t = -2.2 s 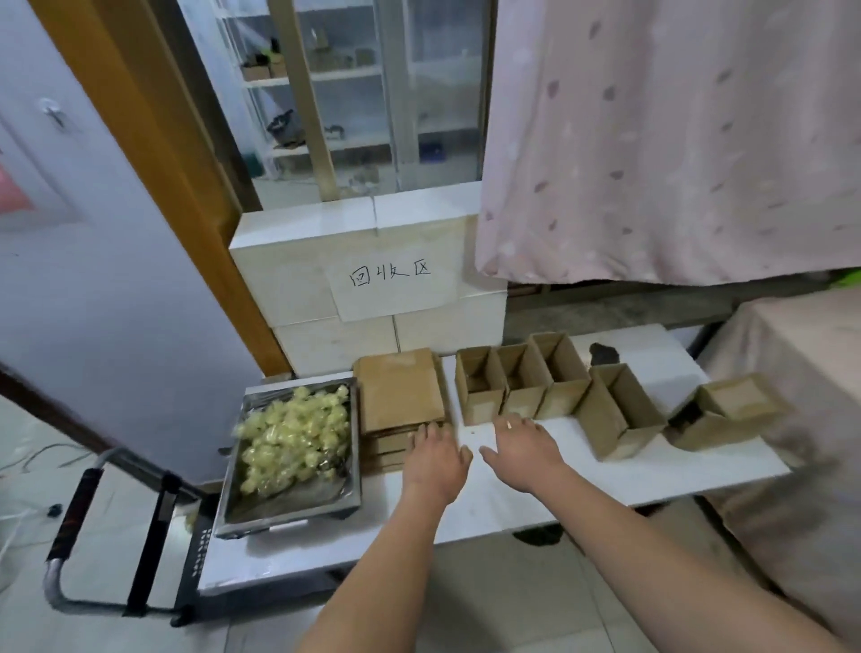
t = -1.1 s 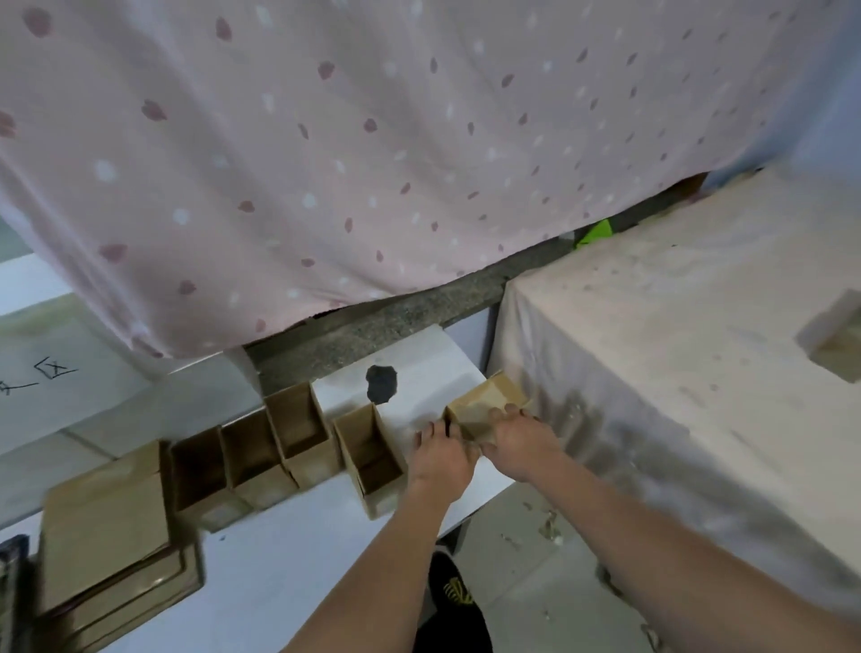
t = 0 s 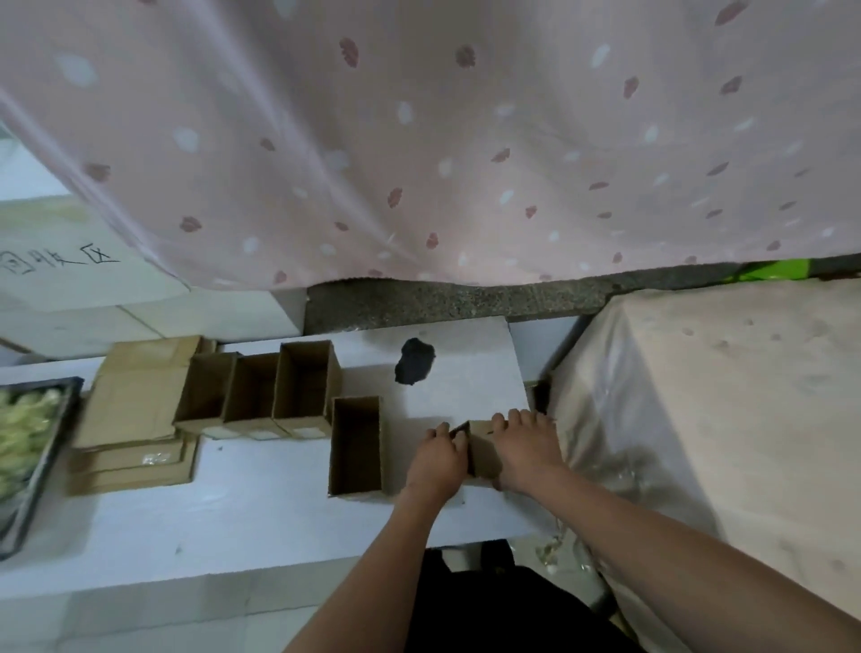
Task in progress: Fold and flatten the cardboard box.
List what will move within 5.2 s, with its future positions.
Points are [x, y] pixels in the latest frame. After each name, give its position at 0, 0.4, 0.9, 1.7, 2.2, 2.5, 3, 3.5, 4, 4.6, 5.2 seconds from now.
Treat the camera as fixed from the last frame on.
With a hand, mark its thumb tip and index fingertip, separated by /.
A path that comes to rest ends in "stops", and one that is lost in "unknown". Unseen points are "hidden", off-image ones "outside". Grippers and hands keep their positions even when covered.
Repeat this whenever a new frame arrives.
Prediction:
small brown cardboard box: [487, 451] [462, 414] [466, 443] [481, 445] [499, 450] [497, 450] [497, 449] [499, 449] [509, 444] [502, 437] [485, 425]
left hand: [453, 435]/[450, 434] [452, 416]/[464, 417] [449, 438]/[461, 449] [488, 443]/[474, 439] [511, 446]/[489, 450] [476, 442]/[482, 463] [489, 444]/[455, 417] [489, 448]/[468, 447] [465, 437]/[468, 435] [499, 446]/[489, 433] [462, 425]/[454, 428]
right hand: [496, 477]/[501, 421] [476, 463]/[510, 415] [501, 499]/[496, 453] [487, 430]/[500, 436] [507, 439]/[519, 449] [531, 438]/[527, 444] [533, 432]/[531, 444] [509, 434]/[556, 407] [557, 428]/[542, 421] [541, 439]/[547, 433] [525, 427]/[538, 415]

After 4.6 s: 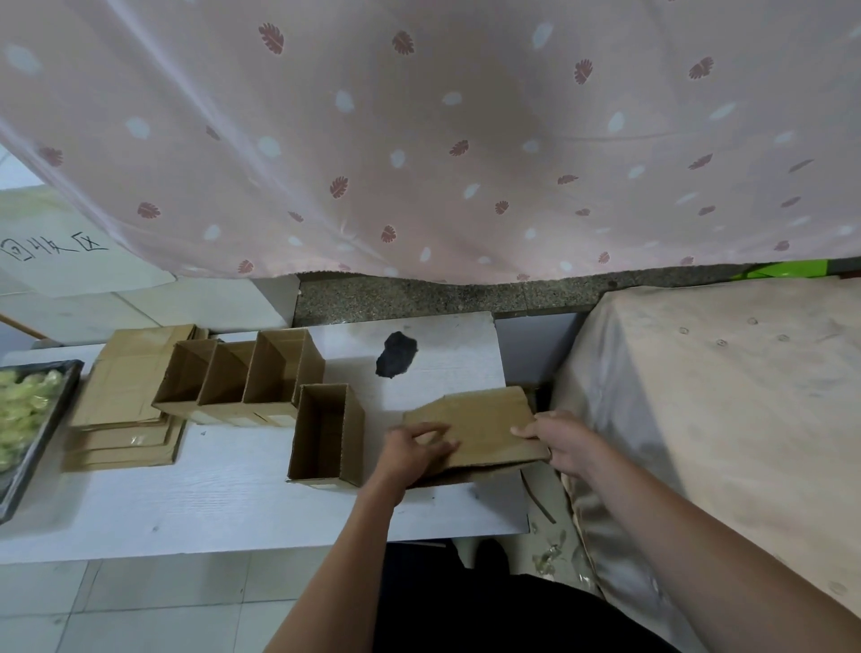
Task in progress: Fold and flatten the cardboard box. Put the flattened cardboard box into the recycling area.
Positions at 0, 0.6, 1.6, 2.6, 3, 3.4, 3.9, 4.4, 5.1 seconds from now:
small brown cardboard box: [474, 434] [458, 417] [456, 416] [447, 414] [446, 414] [454, 423] [417, 385] [307, 433] outside
left hand: [458, 440]/[452, 427] [425, 418]/[421, 421] [458, 435]/[432, 404] [444, 433]/[435, 406] [446, 439]/[425, 400] [413, 432]/[416, 427] [388, 396]/[354, 386] [268, 460]/[235, 465] outside
right hand: [507, 435]/[515, 430] [493, 423]/[512, 412] [468, 405]/[473, 379] [455, 431]/[462, 399] [467, 428]/[486, 398] [473, 416]/[496, 413] [445, 367]/[458, 363] [340, 399]/[358, 387] [2, 493]/[31, 469]

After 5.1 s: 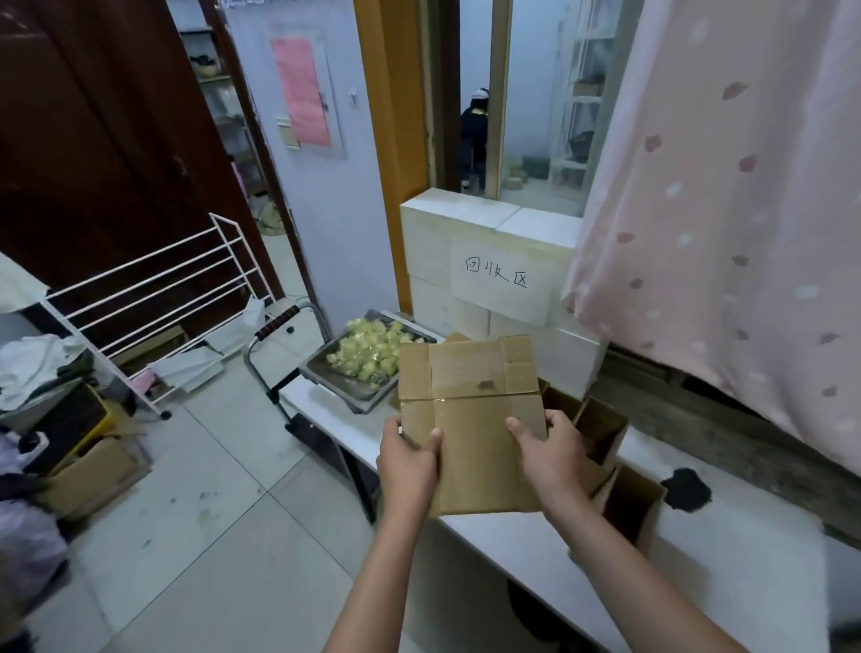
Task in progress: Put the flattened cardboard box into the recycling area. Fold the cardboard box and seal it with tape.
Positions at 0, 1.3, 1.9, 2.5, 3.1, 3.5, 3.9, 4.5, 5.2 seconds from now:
small brown cardboard box: [472, 423] [448, 337] [454, 354] [459, 372] stops
left hand: [437, 427]/[417, 416] [430, 337]/[423, 331] [439, 360]/[437, 334] [442, 378]/[459, 362] [454, 369]/[458, 352] [455, 365]/[460, 352] [455, 364]/[458, 347] [456, 326]/[459, 319] [467, 412]/[474, 410]
right hand: [510, 415]/[525, 410] [470, 341]/[485, 347] [481, 361]/[483, 364] [481, 380]/[489, 389] [463, 371]/[482, 357] [462, 369]/[483, 364] [459, 368]/[482, 358] [473, 328]/[495, 328] [477, 418]/[506, 430]

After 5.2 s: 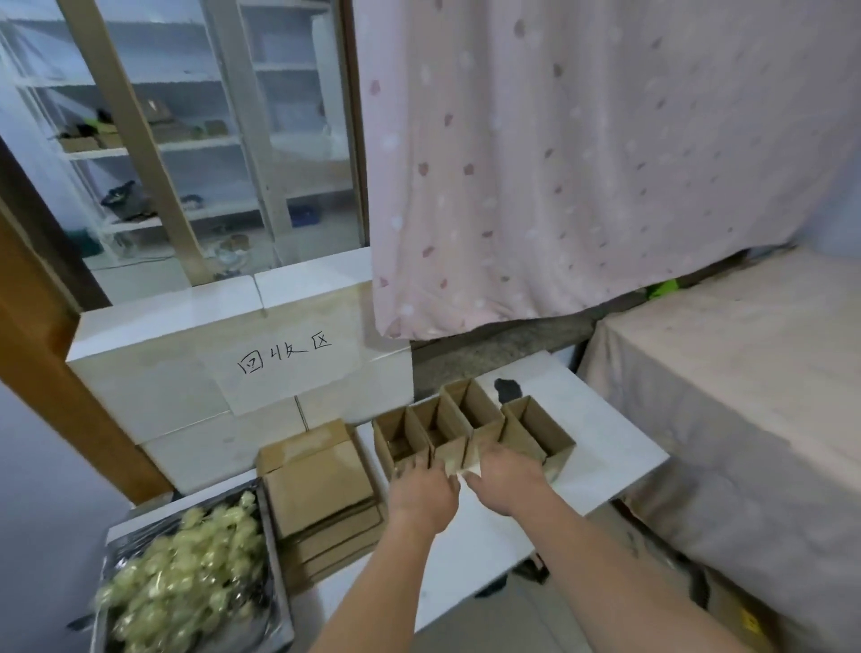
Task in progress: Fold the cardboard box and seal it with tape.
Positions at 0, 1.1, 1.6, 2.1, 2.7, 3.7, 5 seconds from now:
small brown cardboard box: [537, 436] [537, 436] [531, 436] [569, 405] [589, 365] [600, 407] [591, 408]
left hand: [451, 474]/[436, 470] [559, 476]/[536, 476] [540, 440]/[523, 454] [562, 375]/[570, 398] [598, 347]/[568, 368] [603, 416]/[582, 381] [624, 400]/[587, 376]
right hand: [468, 467]/[482, 452] [596, 461]/[594, 450] [561, 426]/[567, 428] [597, 390]/[583, 387] [627, 366]/[607, 345] [616, 403]/[600, 386] [599, 391]/[601, 389]

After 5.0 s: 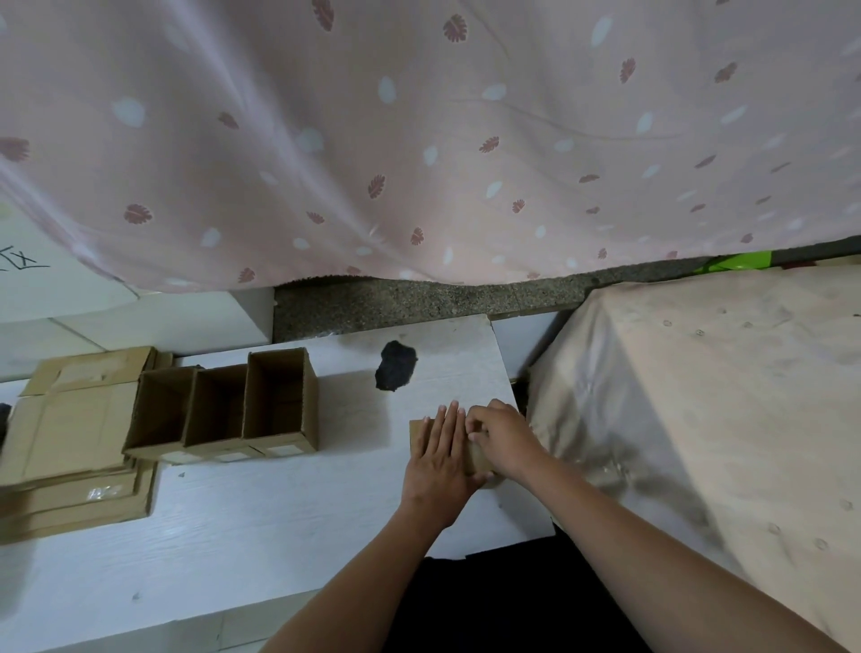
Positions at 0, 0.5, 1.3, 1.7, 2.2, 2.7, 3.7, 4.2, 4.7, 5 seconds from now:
small brown cardboard box: [455, 447] [458, 448] [464, 448] [461, 449] [455, 443] [479, 432] [455, 432] stops
strip of clear tape: hidden [488, 444] [516, 436] [523, 447] [489, 412] [513, 400] [485, 417] [488, 421] [478, 420] [477, 421]
left hand: [490, 465]/[458, 406] [490, 463]/[468, 409] [493, 467]/[471, 414] [494, 471]/[468, 416] [473, 461]/[473, 388] [459, 468]/[449, 410] [472, 439]/[442, 397] stops
right hand: [471, 432]/[471, 433] [492, 432]/[491, 435] [516, 431]/[520, 421] [533, 440]/[541, 411] [487, 416]/[487, 407] [509, 398]/[508, 405] [493, 419]/[486, 419] [495, 435]/[488, 433] [483, 428]/[473, 423] [478, 427]/[468, 422]

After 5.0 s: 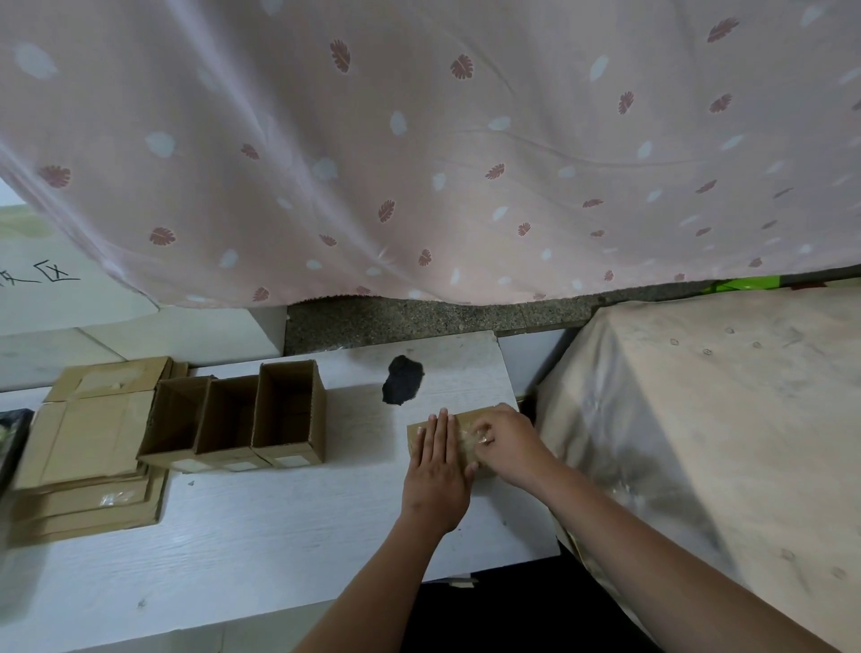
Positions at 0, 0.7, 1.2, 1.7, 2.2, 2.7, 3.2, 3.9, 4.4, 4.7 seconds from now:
strip of clear tape: [480, 435] [510, 427] [501, 430] [489, 439] [487, 433] [512, 433] [506, 428] [501, 415] [503, 431] [512, 430]
left hand: [472, 457]/[446, 415] [471, 456]/[445, 414] [472, 457]/[447, 414] [470, 457]/[446, 414] [472, 456]/[446, 413] [472, 456]/[446, 413] [475, 474]/[453, 406] [450, 470]/[443, 408] [482, 455]/[457, 405] [486, 454]/[461, 409]
right hand: [482, 441]/[472, 436] [513, 430]/[526, 427] [500, 442]/[498, 434] [487, 444]/[491, 437] [500, 434]/[479, 418] [542, 431]/[541, 440] [505, 427]/[491, 415] [494, 431]/[504, 412] [494, 433]/[495, 414] [512, 436]/[512, 430]

